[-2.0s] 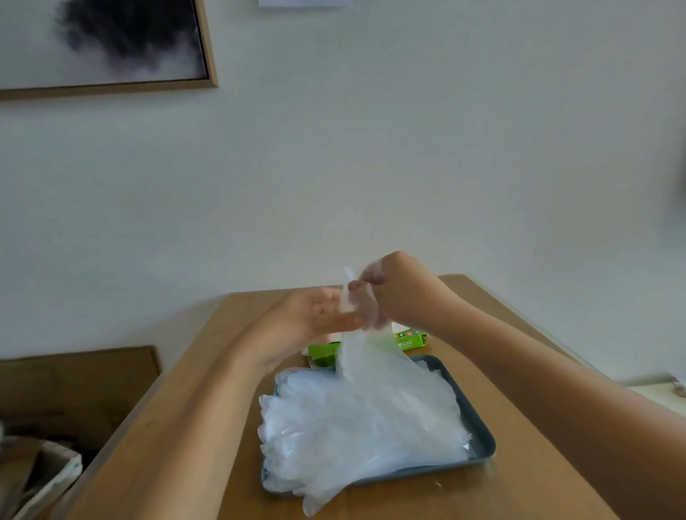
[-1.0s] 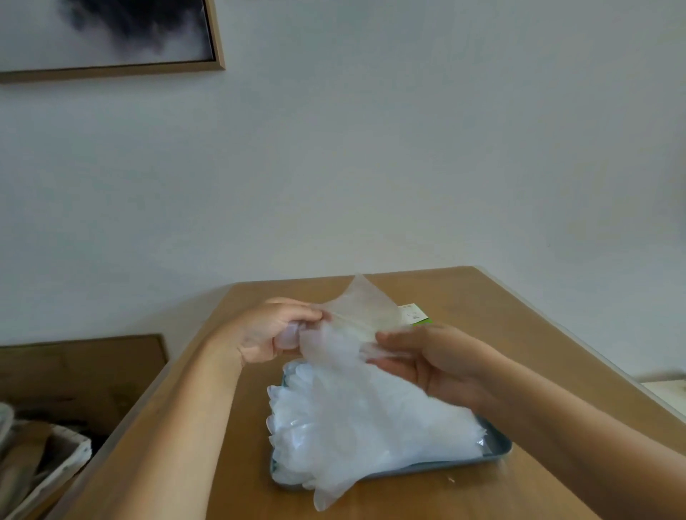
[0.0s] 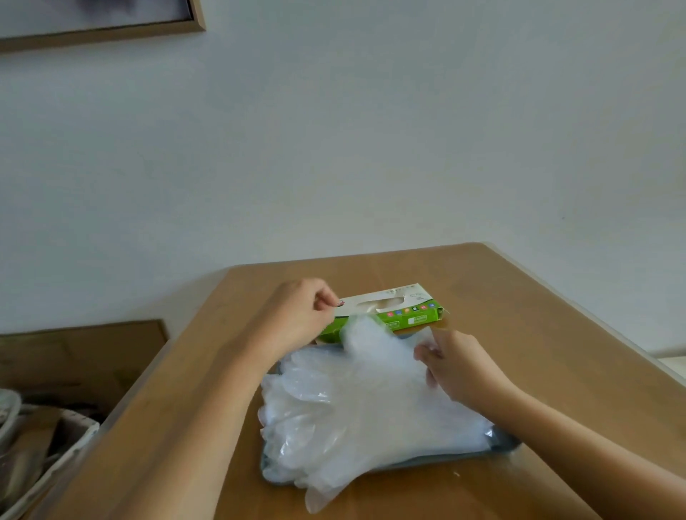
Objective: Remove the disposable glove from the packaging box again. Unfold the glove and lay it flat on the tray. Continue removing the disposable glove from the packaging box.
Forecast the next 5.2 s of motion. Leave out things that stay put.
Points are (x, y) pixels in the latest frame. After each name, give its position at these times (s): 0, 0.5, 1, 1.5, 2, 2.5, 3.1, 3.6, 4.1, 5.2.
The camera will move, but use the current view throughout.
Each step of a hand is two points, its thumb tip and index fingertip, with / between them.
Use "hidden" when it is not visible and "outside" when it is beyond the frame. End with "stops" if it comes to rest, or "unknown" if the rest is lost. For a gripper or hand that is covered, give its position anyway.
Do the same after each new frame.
clear disposable plastic glove: (367, 386) (359, 365) (382, 390) (364, 398) (377, 403) (377, 403) (377, 403) (377, 403) hidden hidden
clear disposable plastic glove: hidden hidden hidden hidden hidden hidden hidden (374, 240) (384, 257) (435, 353)
left hand: (331, 305)/(344, 306) (405, 374)/(412, 359) (385, 400)/(361, 352) (386, 433)/(339, 351) (335, 332)/(329, 305) (354, 320)/(343, 287) (354, 325)/(348, 297) (356, 319)/(347, 296) (373, 265)/(379, 264) (385, 288)/(389, 301)
right hand: (426, 348)/(425, 359) (420, 351)/(428, 359) (431, 353)/(433, 358) (396, 418)/(383, 362) (400, 324)/(388, 305) (369, 306)/(360, 309) (369, 300)/(370, 302) (390, 221)/(389, 232) (408, 252)/(385, 263) (422, 228)/(394, 242)

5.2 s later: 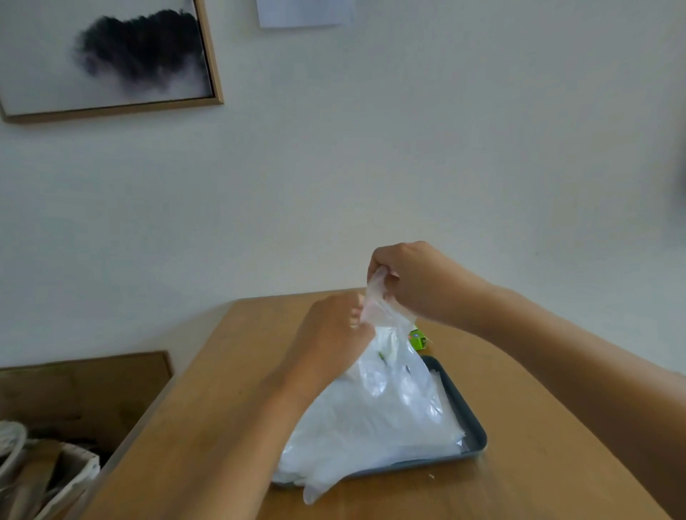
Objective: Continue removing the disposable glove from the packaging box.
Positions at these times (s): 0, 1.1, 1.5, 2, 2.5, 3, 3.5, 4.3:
clear disposable plastic glove: (386, 354) (358, 402) (365, 414) stops
left hand: (368, 316)/(371, 327) (341, 360)/(321, 369) (322, 344)/(303, 357) (341, 373)/(322, 362) (345, 421)/(336, 405) (260, 348)/(276, 325) (378, 407)/(361, 376) (328, 353)/(329, 332)
right hand: (394, 270)/(374, 280) (406, 362)/(418, 392) (420, 368)/(432, 393) (417, 372)/(438, 394) (399, 393)/(396, 365) (403, 435)/(383, 389) (406, 437)/(380, 388) (377, 330)/(368, 333)

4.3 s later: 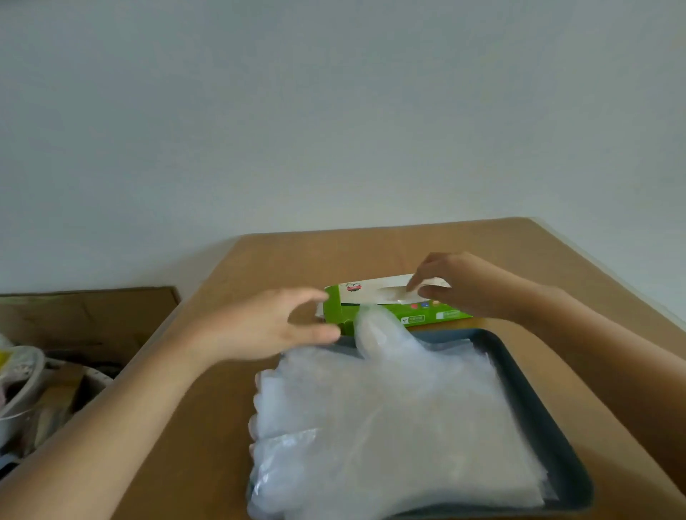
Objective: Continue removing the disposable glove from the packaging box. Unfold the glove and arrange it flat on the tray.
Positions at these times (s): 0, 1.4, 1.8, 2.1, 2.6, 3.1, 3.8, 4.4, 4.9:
clear disposable plastic glove: hidden (427, 225) (438, 278) (423, 287) (391, 310) (408, 351) (390, 322) (312, 364) (383, 399)
left hand: (345, 325)/(347, 291) (391, 260)/(386, 216) (360, 226)/(354, 242) (347, 224)/(323, 253) (387, 195)/(387, 242) (343, 235)/(420, 299) (326, 286)/(311, 300) (261, 375)/(265, 352) (324, 379)/(297, 378)
right hand: (414, 290)/(402, 292) (451, 167)/(433, 182) (466, 241)/(446, 266) (451, 230)/(431, 239) (406, 278)/(375, 265) (437, 249)/(393, 206) (531, 196)/(404, 258) (374, 289)/(372, 320) (453, 353)/(479, 382)

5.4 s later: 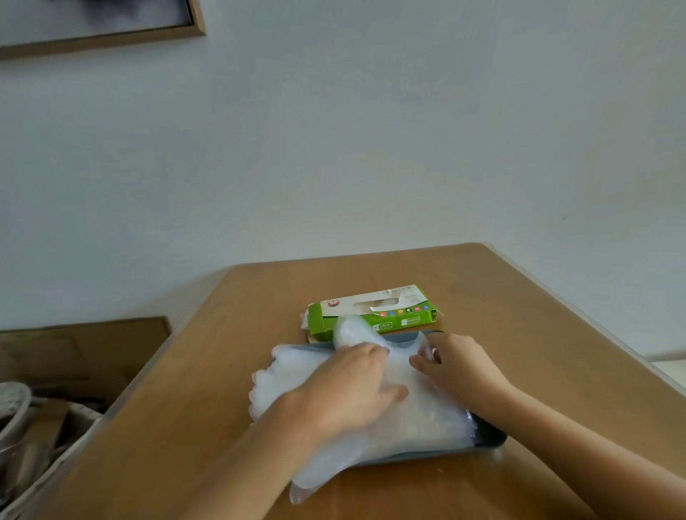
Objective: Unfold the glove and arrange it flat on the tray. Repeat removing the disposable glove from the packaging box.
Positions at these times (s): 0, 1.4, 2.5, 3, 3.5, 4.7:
clear disposable plastic glove: (397, 381) (364, 399) (364, 399) hidden hidden hidden
clear disposable plastic glove: hidden hidden (383, 264) (390, 321) (400, 386) (362, 395)
left hand: (405, 385)/(385, 351) (343, 320)/(342, 297) (359, 285)/(360, 241) (352, 250)/(345, 256) (392, 316)/(385, 310) (308, 357)/(294, 366)
right hand: (409, 354)/(426, 355) (371, 314)/(371, 315) (398, 223)/(390, 234) (407, 271)/(396, 288) (371, 312)/(387, 306) (428, 369)/(450, 387)

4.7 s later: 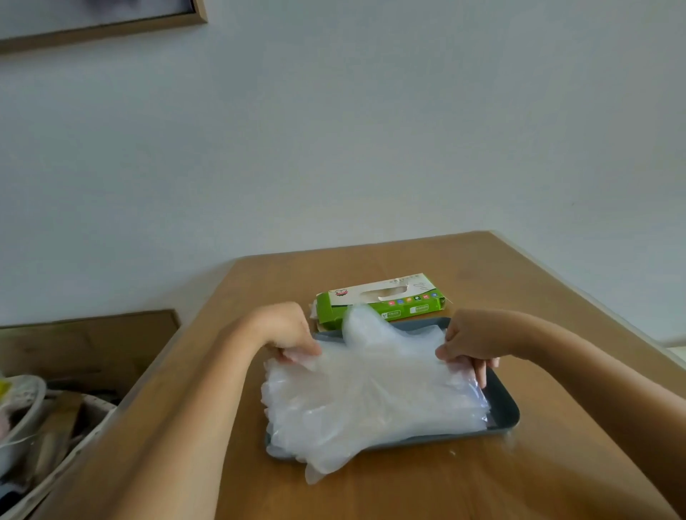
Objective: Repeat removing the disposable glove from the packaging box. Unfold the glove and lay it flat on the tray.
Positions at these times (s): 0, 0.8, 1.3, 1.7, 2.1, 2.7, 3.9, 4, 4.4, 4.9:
clear disposable plastic glove: hidden hidden hidden hidden hidden hidden (383, 262) (387, 267) (371, 309) (385, 309)
left hand: (319, 345)/(304, 353) (395, 375)/(374, 338) (392, 422)/(378, 347) (312, 438)/(335, 351) (354, 300)/(344, 281) (356, 310)/(354, 285) (353, 302)/(370, 267) (355, 294)/(372, 251) (337, 241)/(338, 241) (378, 275)/(357, 276)
right hand: (439, 355)/(461, 372) (410, 411)/(376, 354) (407, 430)/(387, 355) (435, 400)/(401, 353) (388, 277)/(380, 281) (385, 301)/(382, 297) (403, 204)/(397, 214) (405, 207)/(397, 220) (392, 225)/(383, 237) (394, 248)/(390, 247)

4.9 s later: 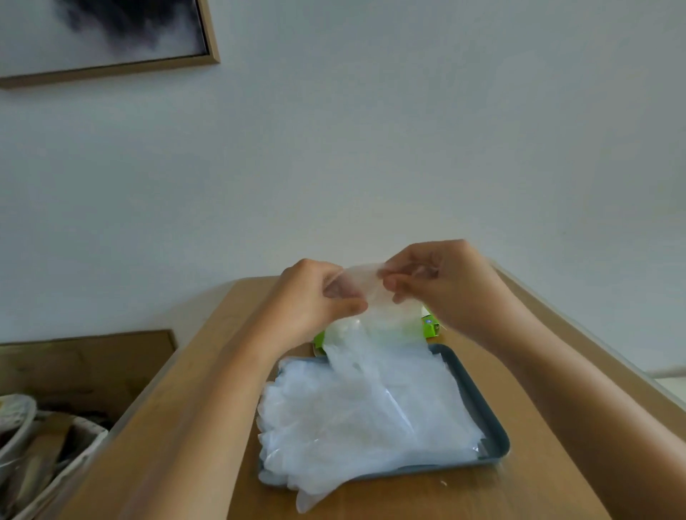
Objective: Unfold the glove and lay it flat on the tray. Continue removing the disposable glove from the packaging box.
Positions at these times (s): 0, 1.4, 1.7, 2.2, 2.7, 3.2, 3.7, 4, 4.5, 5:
clear disposable plastic glove: (377, 338) (370, 402) (367, 409) (384, 381) (372, 410) stops
clear disposable plastic glove: hidden hidden hidden hidden hidden hidden hidden hidden (383, 298) (397, 295)
left hand: (372, 303)/(353, 303) (296, 383)/(292, 392) (332, 322)/(336, 331) (411, 417)/(411, 418) (387, 430)/(368, 353) (339, 441)/(340, 350) (343, 328)/(340, 309) (341, 339)/(344, 317) (342, 337)/(348, 322) (385, 309)/(369, 276)
right hand: (387, 279)/(383, 278) (418, 349)/(428, 371) (413, 355)/(431, 374) (417, 357)/(428, 347) (425, 457)/(392, 378) (411, 390)/(392, 363) (375, 325)/(371, 324) (379, 324)/(378, 326) (393, 259)/(390, 264) (389, 239)/(384, 253)

